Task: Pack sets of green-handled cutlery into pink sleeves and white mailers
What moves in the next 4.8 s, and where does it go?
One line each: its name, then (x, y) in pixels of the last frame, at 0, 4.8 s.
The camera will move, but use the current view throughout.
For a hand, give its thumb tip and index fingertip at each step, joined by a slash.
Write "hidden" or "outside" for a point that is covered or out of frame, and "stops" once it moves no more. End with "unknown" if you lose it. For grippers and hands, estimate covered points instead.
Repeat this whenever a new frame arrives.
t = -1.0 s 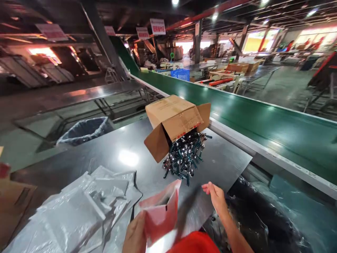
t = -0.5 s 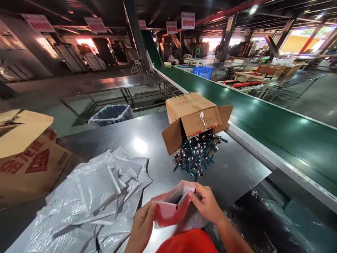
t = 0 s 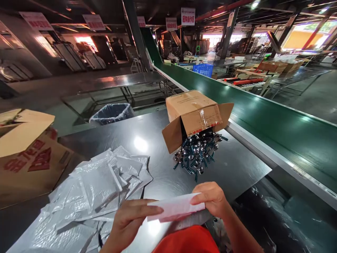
left hand: (150, 208)/(161, 210) outside

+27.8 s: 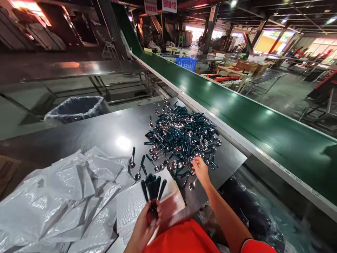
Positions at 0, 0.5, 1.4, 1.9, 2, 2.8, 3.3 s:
bunch of green-handled spoons: (153, 197) (144, 196) (151, 202) (152, 203) (153, 205) (158, 208) (142, 205)
left hand: (156, 197)/(156, 202) (145, 197)/(148, 201) (149, 203)/(154, 204) (152, 205)/(154, 208) (154, 206)/(155, 210) (156, 207)/(157, 214) (142, 208)/(144, 214)
right hand: (193, 162)/(192, 160) (202, 162)/(202, 162) (165, 186)/(162, 184) (163, 194)/(158, 190) (163, 192)/(164, 194) (160, 198)/(158, 194) (194, 170)/(195, 167)

